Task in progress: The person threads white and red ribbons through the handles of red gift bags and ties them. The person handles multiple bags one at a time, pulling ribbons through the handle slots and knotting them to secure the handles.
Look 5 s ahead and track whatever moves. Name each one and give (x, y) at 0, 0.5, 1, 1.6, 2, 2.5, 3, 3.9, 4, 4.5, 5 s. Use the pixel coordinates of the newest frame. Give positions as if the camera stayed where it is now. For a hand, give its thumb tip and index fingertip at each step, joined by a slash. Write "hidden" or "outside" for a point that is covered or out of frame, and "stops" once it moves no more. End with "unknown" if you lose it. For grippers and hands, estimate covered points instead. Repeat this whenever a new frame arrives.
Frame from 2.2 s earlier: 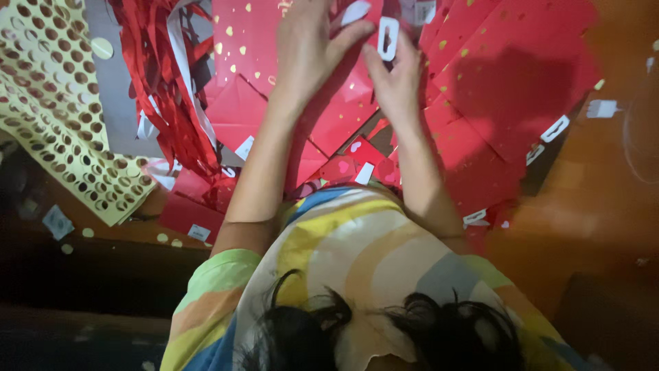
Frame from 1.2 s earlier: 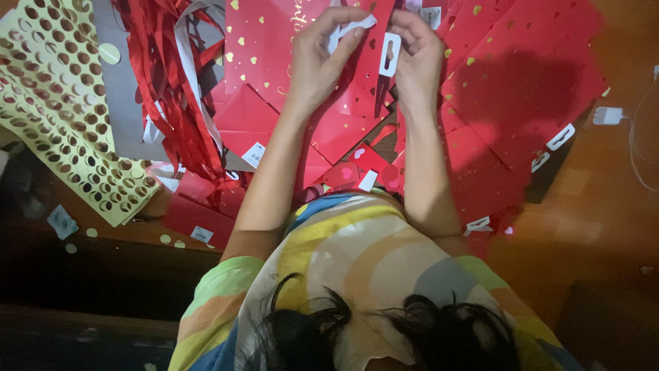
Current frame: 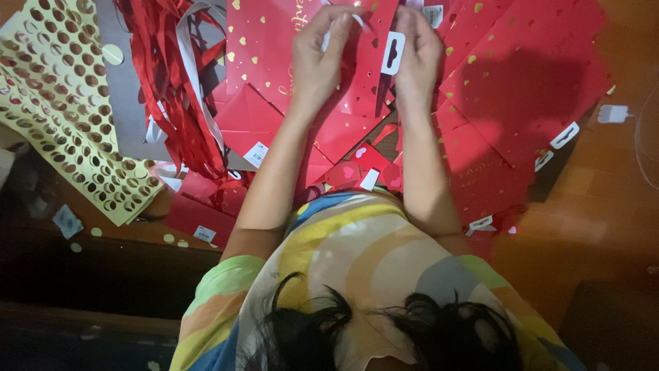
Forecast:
red Valentine gift bag with gold hearts: (304, 52) (432, 59) (498, 85) stops
red Valentine gift bag with gold hearts: hidden hidden (311, 97) (316, 95) (310, 74) (294, 78) (288, 75) (288, 75) (288, 75) (288, 75) (306, 70)
bunch of white and red ribbons: (335, 31) (262, 21) (330, 48) (330, 40) (310, 39) (350, 55) (332, 57) (335, 64) (335, 64) (326, 58) (278, 30)
left hand: (346, 17)/(361, 15) (258, 37)/(286, 49) (337, 68)/(326, 61) (338, 48)/(337, 31) (327, 49)/(315, 16) (365, 53)/(357, 44) (352, 57)/(344, 57) (341, 67)/(342, 59) (339, 68)/(340, 60) (336, 57)/(345, 57) (300, 7)/(288, 7)
right hand: (405, 15)/(388, 8) (517, 45)/(555, 34) (533, 43)/(538, 37) (357, 81)/(363, 63) (373, 59)/(385, 27) (387, 58)/(395, 23) (376, 68)/(368, 64) (371, 74)/(369, 64) (373, 76)/(368, 67) (379, 56)/(367, 55) (369, 60)/(372, 38)

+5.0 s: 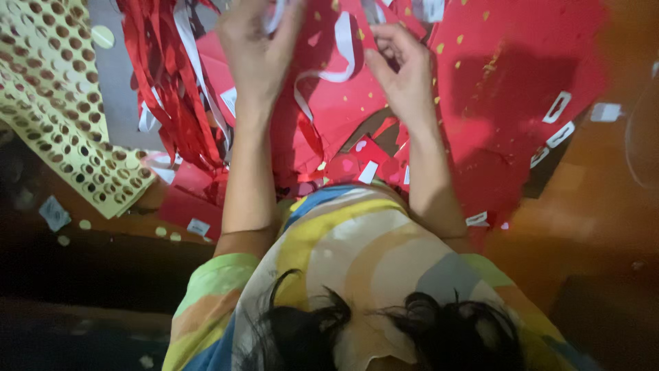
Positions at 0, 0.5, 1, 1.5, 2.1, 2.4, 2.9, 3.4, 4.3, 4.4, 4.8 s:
red Valentine gift bag with gold hearts: (304, 62) (299, 52) (295, 54) (294, 54) (295, 54) (300, 54) (366, 57) (325, 47) (309, 46) (304, 39) (302, 44)
bunch of white and red ribbons: (276, 19) (331, 25) (328, 27) (337, 38) (342, 40) (341, 40) (282, 99) (330, 31) (353, 39) (348, 35) (337, 32)
left hand: outside (342, 16)/(342, 17) (336, 15)/(336, 18) (355, 42)/(352, 36) (351, 38)/(353, 31) (341, 45)/(359, 19) (247, 38)/(287, 40) (339, 28)/(345, 17) (374, 47)/(374, 48) (370, 35)/(369, 40) (357, 31)/(358, 32)
right hand: (368, 52)/(371, 30) (380, 57)/(387, 46) (374, 39)/(368, 9) (374, 32)/(372, 30) (382, 36)/(381, 29) (387, 21)/(381, 22) (423, 44)/(441, 54) (403, 86)/(385, 76) (380, 74)/(392, 54) (383, 70)/(408, 21) (366, 55)/(371, 35)

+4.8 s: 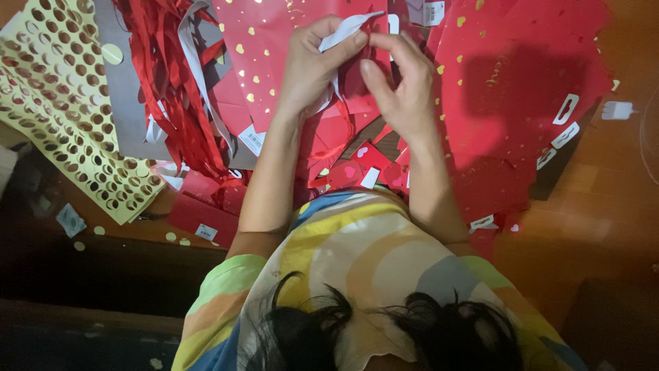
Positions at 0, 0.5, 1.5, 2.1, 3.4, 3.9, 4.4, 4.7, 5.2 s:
red Valentine gift bag with gold hearts: (304, 52) (304, 58) (307, 41) (303, 49) (290, 53) stops
bunch of white and red ribbons: (338, 39) (294, 78) (350, 50) (337, 54) (369, 19) (332, 43) (330, 58) stops
left hand: (358, 37)/(359, 39) (281, 21)/(297, 21) (357, 46)/(357, 34) (358, 48)/(350, 48) (356, 26)/outside (348, 18)/(353, 12) outside/(353, 8) outside/(354, 13) (338, 1)/(355, 16)
right hand: (367, 61)/(372, 41) (369, 64)/(376, 52) (407, 47)/(417, 9) (374, 55)/(376, 43) (373, 55)/(381, 24) (387, 44)/(380, 19) (358, 32)/(364, 19) (360, 30)/(365, 16) (372, 26)/(371, 22)

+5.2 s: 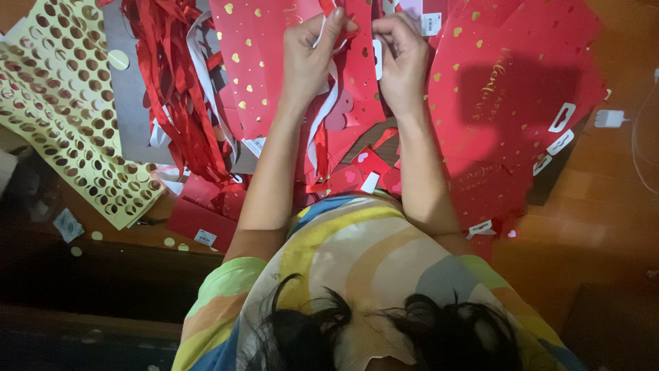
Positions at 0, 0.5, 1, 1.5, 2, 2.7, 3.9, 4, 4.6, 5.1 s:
red Valentine gift bag with gold hearts: (293, 62) (296, 61) (454, 41) (497, 87) stops
red Valentine gift bag with gold hearts: hidden hidden (303, 97) (303, 97) (303, 97) (304, 92) (298, 75) (298, 74) (290, 72) (291, 73)
bunch of white and red ribbons: (332, 67) (324, 76) (315, 95) (221, 123) (208, 98) (155, 98) stops
white ribbons: hidden hidden (353, 65) (353, 65) (353, 65) (360, 62) (357, 54) (356, 53) (330, 63) (334, 66)
left hand: (339, 10)/(355, 25) (324, 18)/(348, 21) (320, 64)/(337, 71) (205, 59)/(211, 71) (184, 34)/(166, 9) (349, 61)/(344, 49) (372, 60)/(367, 33) (370, 58)/(365, 40) (345, 67)/(341, 64) (339, 68)/(338, 66)
right hand: (372, 35)/(370, 31) (374, 38)/(370, 25) (481, 70)/(501, 66) (619, 53)/(625, 34) (397, 65)/(403, 36) (361, 82)/(367, 57) (383, 60)/(405, 14) (384, 58)/(408, 10) (363, 74)/(364, 60) (366, 71)/(362, 63)

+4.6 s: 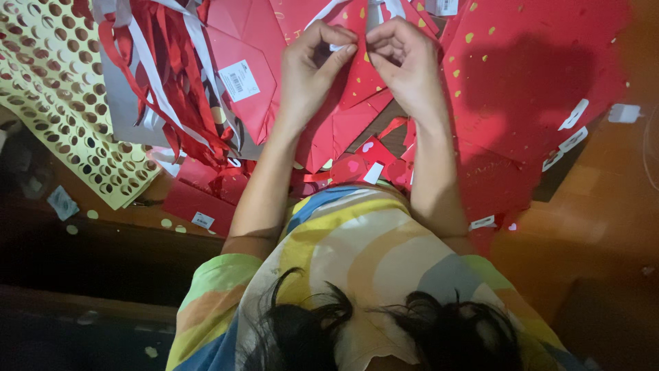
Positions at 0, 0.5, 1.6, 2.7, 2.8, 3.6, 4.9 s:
red Valentine gift bag with gold hearts: (293, 52) (294, 52) (296, 50) (297, 54) (297, 54) (295, 55) (406, 51)
white ribbons: (336, 43) (340, 47) (350, 5) (333, 25) (333, 26) (331, 23) (326, 95)
left hand: (352, 48)/(348, 45) (345, 49)/(345, 47) (352, 6)/outside (352, 16)/(347, 13) (351, 16)/(347, 13) (341, 13)/(340, 12) (313, 105)/(316, 90)
right hand: (371, 56)/(372, 41) (374, 53)/(370, 45) (373, 45)/(374, 26) (361, 8)/(361, 5) (362, 8)/(361, 3) (373, 13)/(375, 5) (448, 60)/(458, 50)

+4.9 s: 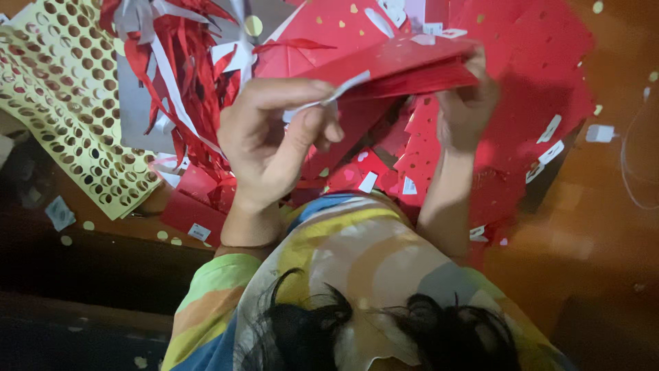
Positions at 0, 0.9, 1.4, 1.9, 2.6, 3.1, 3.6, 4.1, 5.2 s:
red Valentine gift bag with gold hearts: (396, 70) (336, 59) (287, 66) (279, 68) (285, 74) (279, 69) (276, 69) (272, 75) (268, 77)
white ribbons: (324, 100) (341, 110) (332, 135) (335, 101) (361, 99) (338, 70) (318, 78) (320, 83) (325, 79)
left hand: (313, 111)/(316, 98) (351, 105)/(355, 91) (371, 64)/(356, 58) (333, 54)/(333, 64) (375, 65)/(370, 66) (321, 49)/(321, 56) (300, 43)/(308, 49) (346, 90)/(330, 61) (341, 78)/(338, 69)
right hand: (435, 80)/(444, 71) (418, 70)/(419, 95) (392, 75)/(382, 81) (360, 85)/(360, 49) (365, 82)/(373, 57) (364, 71)/(376, 55) (357, 81)/(356, 71) (352, 70)/(352, 64) (359, 79)/(362, 73)

